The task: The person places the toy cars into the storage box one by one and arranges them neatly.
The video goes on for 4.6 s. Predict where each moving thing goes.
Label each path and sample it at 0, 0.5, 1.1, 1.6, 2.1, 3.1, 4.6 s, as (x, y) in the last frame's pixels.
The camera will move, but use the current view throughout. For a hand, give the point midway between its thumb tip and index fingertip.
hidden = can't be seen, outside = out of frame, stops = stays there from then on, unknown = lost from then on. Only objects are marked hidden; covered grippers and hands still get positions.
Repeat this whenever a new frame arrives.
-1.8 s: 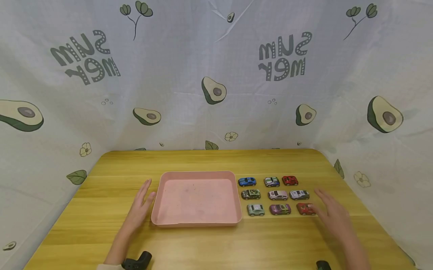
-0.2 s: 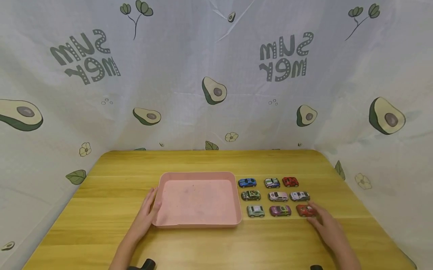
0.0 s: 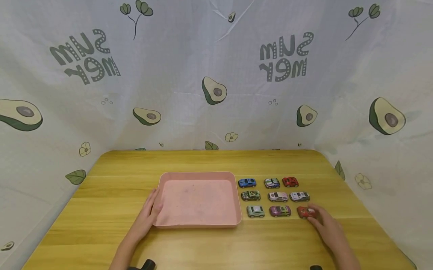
red toy car with white roof: (307, 212) (308, 213) (309, 212) (308, 208) (302, 205) (280, 196) (228, 195)
right hand: (318, 213) (318, 214) (318, 212) (317, 209) (310, 204) (288, 196) (235, 197)

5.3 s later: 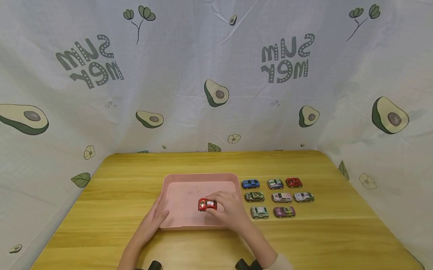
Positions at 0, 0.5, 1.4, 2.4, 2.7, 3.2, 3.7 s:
red toy car with white roof: (208, 205) (195, 212) (187, 217) stops
right hand: (213, 207) (200, 214) (190, 219) (191, 220) (191, 220) (192, 216) (198, 208)

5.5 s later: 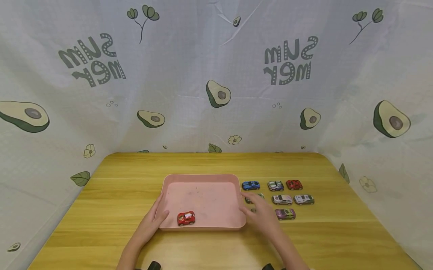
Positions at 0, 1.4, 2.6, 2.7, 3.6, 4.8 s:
right hand: (248, 201) (297, 199) (313, 198) (312, 198) (311, 199) (307, 196)

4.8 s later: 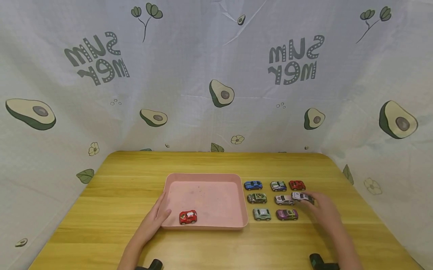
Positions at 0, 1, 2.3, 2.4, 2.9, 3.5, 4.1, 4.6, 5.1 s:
white and green toy car: (302, 197) (278, 194) (230, 193) (226, 193) (204, 195) (188, 199) (188, 204) stops
right hand: (310, 197) (286, 195) (237, 194) (233, 194) (212, 195) (196, 201) (196, 204) (196, 202) (201, 194)

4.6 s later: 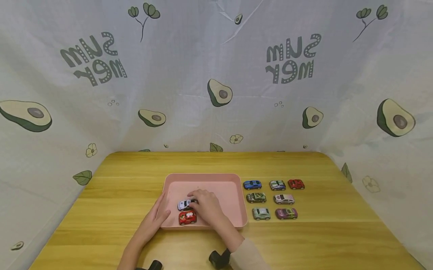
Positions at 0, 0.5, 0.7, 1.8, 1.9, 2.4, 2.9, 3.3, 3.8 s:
right hand: (195, 202) (200, 195) (206, 191) (246, 185) (250, 185) (274, 183) (295, 184) (304, 183) (307, 182)

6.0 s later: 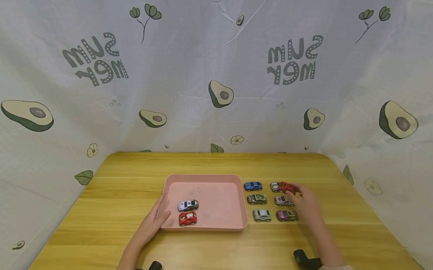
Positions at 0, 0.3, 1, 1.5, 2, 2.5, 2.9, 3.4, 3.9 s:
dark red toy car: (288, 187) (276, 187) (242, 182) (219, 183) (202, 185) (194, 191) (190, 194) stops
right hand: (297, 188) (286, 189) (251, 184) (228, 183) (210, 186) (201, 192) (197, 194) stops

